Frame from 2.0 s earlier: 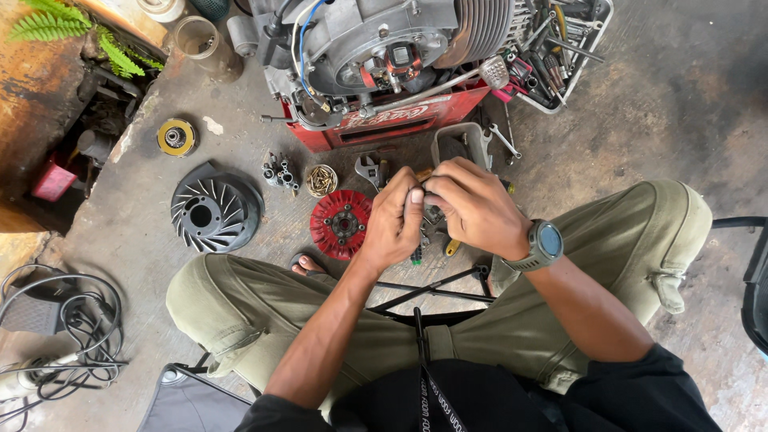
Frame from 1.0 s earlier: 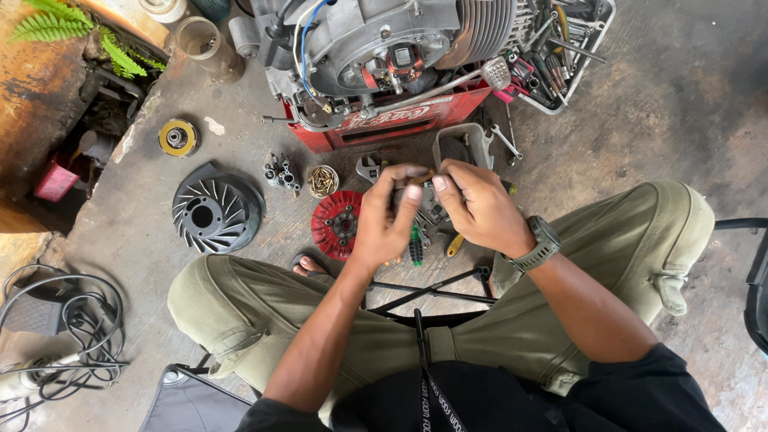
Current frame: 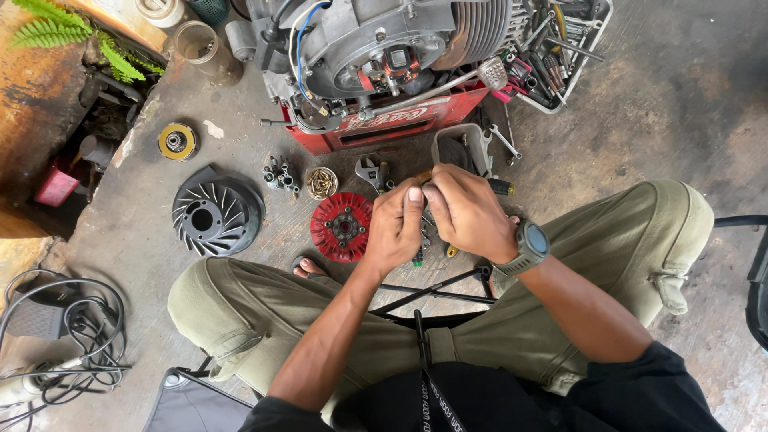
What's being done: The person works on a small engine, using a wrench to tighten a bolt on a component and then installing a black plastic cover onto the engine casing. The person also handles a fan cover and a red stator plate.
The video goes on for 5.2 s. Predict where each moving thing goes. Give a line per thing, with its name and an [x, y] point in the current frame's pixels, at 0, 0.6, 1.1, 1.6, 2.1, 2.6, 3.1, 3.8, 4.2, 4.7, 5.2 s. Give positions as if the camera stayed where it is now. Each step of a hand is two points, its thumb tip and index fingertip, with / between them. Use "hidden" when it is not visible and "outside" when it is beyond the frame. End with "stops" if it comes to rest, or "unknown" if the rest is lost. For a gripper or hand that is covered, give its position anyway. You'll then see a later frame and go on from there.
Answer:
small metal bolt with nut: hidden hidden hidden hidden [496, 145] [544, 119] [547, 112] [453, 167] [441, 168] [443, 169] hidden
left hand: [413, 189]/[425, 211] [426, 200]/[425, 201] [427, 194]/[433, 194] [401, 177]/[420, 168] [412, 197]/[409, 187] [421, 206]/[412, 199] [423, 174]/[425, 182] [450, 173]/[454, 162] [433, 166]/[438, 176] [437, 170]/[439, 174] [430, 166]/[435, 181]
right hand: [429, 187]/[435, 200] [437, 177]/[453, 214] [436, 174]/[448, 208] [457, 154]/[455, 186] [510, 134]/[507, 161] [565, 105]/[552, 145] [560, 106]/[550, 135] [462, 162]/[457, 178] [450, 163]/[450, 178] [453, 157]/[458, 186] [449, 161]/[448, 178]

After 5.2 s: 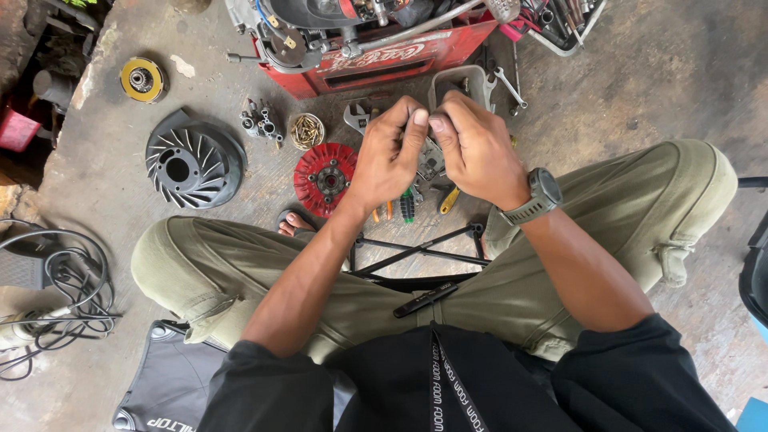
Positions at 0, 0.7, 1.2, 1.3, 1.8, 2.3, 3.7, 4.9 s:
small metal bolt with nut: hidden hidden [426, 125] [429, 127] [359, 114] [372, 131] [391, 114] [388, 113]
left hand: [418, 116]/[424, 134] [411, 122]/[419, 137] [425, 131]/[425, 135] [430, 135]/[428, 136] [347, 122]/[347, 116] [367, 137]/[366, 132] [387, 120]/[386, 111] [384, 117]/[384, 111]
right hand: [441, 111]/[439, 132] [428, 116]/[431, 135] [437, 108]/[443, 153] [436, 111]/[441, 157] [617, 39]/[572, 82] [442, 140]/[457, 107] [446, 103]/[453, 106] [453, 105]/[459, 101]

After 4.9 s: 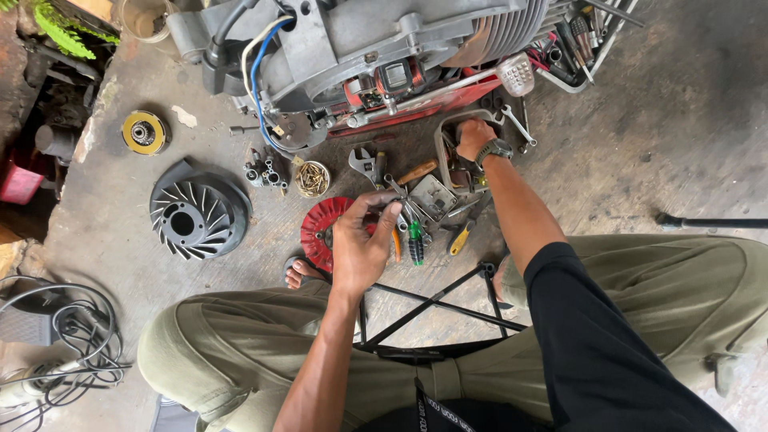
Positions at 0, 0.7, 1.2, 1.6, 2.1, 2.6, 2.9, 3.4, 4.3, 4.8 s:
small metal bolt with nut: [401, 199] [403, 200] [402, 198] [402, 200] [398, 195] [395, 198] [396, 200] [399, 204] [415, 232] [449, 210]
small silver wrench: hidden hidden hidden hidden hidden hidden hidden [459, 135] [436, 241] [465, 210]
left hand: [397, 205]/[396, 197] [398, 205]/[399, 197] [397, 203]/[398, 196] [397, 204]/[398, 198] [393, 201]/[393, 193] [393, 204]/[392, 196] [391, 204]/[392, 196] [395, 210]/[400, 195] [417, 241]/[404, 220] [402, 203]/[412, 207]
right hand: [461, 144]/[467, 139] [469, 144]/[464, 142] [458, 143]/[464, 146] [456, 144]/[462, 152] [448, 150]/[459, 151] [452, 139]/[460, 144] [453, 152]/[464, 145] [457, 130]/[460, 127] [427, 237]/[414, 228] [459, 215]/[451, 205]

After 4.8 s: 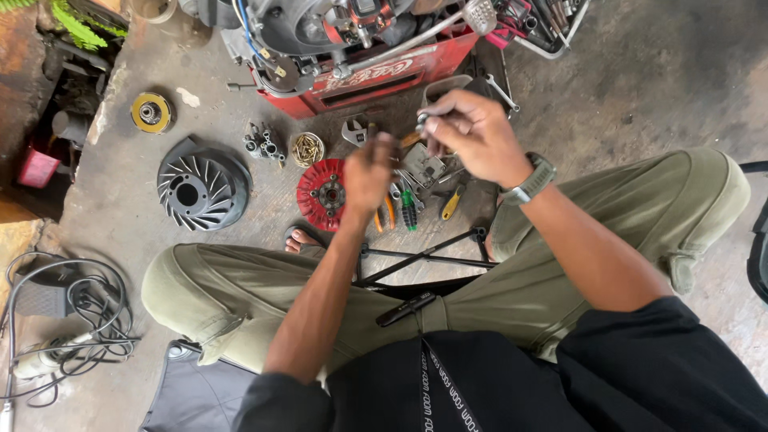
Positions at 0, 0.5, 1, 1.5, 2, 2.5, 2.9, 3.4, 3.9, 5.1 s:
small metal bolt with nut: [422, 121] [457, 90] [457, 92] [449, 103] [435, 113] [443, 89] [455, 69] [435, 76] [441, 75] [445, 75]
small silver wrench: [437, 120] [472, 87] [474, 91] [469, 109] [459, 118] [464, 94] [474, 73] [456, 83] [463, 86] [467, 86]
green-handled screwdriver: [406, 198] [405, 195] [392, 192] [378, 200] [381, 197] [376, 166] [367, 123] [351, 134] [354, 144] [359, 144]
left hand: [386, 136]/[397, 147] [424, 217]/[421, 204] [422, 212]/[411, 201] [376, 232]/[365, 211] [377, 229]/[368, 213] [371, 198]/[355, 177] [362, 148]/[343, 123] [341, 154]/[332, 152] [346, 162]/[345, 155] [357, 163]/[345, 153]
right hand: [432, 126]/[424, 117] [468, 93]/[460, 83] [463, 98]/[457, 84] [457, 104]/[449, 99] [444, 111]/[438, 104] [453, 93]/[446, 82] [458, 81]/[458, 66] [440, 83]/[443, 80] [443, 84]/[450, 85] [451, 82]/[458, 86]

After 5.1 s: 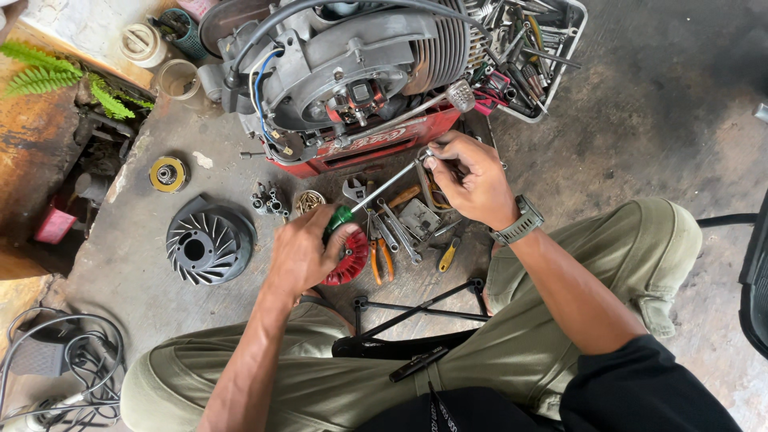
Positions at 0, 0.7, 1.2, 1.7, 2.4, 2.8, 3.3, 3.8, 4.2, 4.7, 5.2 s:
small metal bolt with nut: [427, 152] [429, 152] [430, 152] [425, 156] [425, 159] [423, 160] [422, 163] [441, 146] [444, 154] [434, 154] [437, 164]
small silver wrench: [446, 161] [449, 160] [449, 161] [444, 164] [445, 168] [443, 167] [443, 170] [460, 145] [462, 148] [452, 151] [458, 163]
green-handled screwdriver: [354, 209] [354, 207] [355, 208] [357, 216] [356, 215] [359, 218] [366, 223] [374, 218] [387, 224] [404, 234] [398, 242]
left hand: [352, 226]/[342, 217] [354, 226]/[338, 214] [354, 228]/[342, 213] [361, 237]/[341, 221] [349, 227]/[343, 227] [356, 226]/[355, 228] [362, 226]/[366, 242] [381, 214]/[383, 225] [396, 222]/[386, 219] [394, 231]/[385, 226] [420, 173]/[421, 171]
right hand: [433, 158]/[438, 161] [435, 157]/[440, 159] [435, 157]/[441, 161] [429, 162]/[435, 164] [429, 164]/[435, 164] [427, 164]/[434, 166] [428, 168]/[435, 168] [447, 147]/[452, 145] [452, 150]/[453, 145] [445, 154]/[446, 149] [448, 165]/[452, 159]

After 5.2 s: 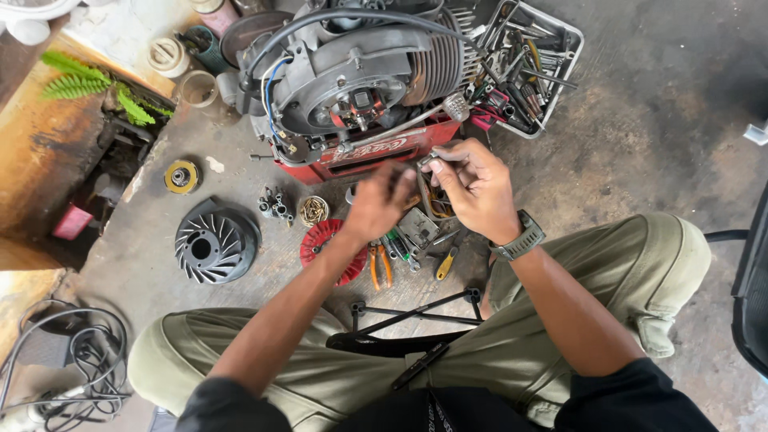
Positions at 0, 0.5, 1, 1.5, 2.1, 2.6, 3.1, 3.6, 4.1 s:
small metal bolt with nut: [425, 163] [407, 175] [404, 174] [378, 170] [389, 179] stops
small silver wrench: [444, 162] [431, 180] [433, 173] [423, 186] stops
left hand: [413, 175]/[415, 174] [398, 186]/[398, 175] [396, 187]/[393, 175] [381, 180]/[384, 167] [390, 181]/[392, 171] stops
right hand: [435, 164]/[439, 158] [417, 183]/[420, 177] [425, 175]/[425, 159] [399, 185]/[400, 171] [398, 187]/[394, 184] [399, 180]/[394, 186] [394, 186]/[397, 176] [399, 181]/[393, 184] [396, 189]/[395, 179]

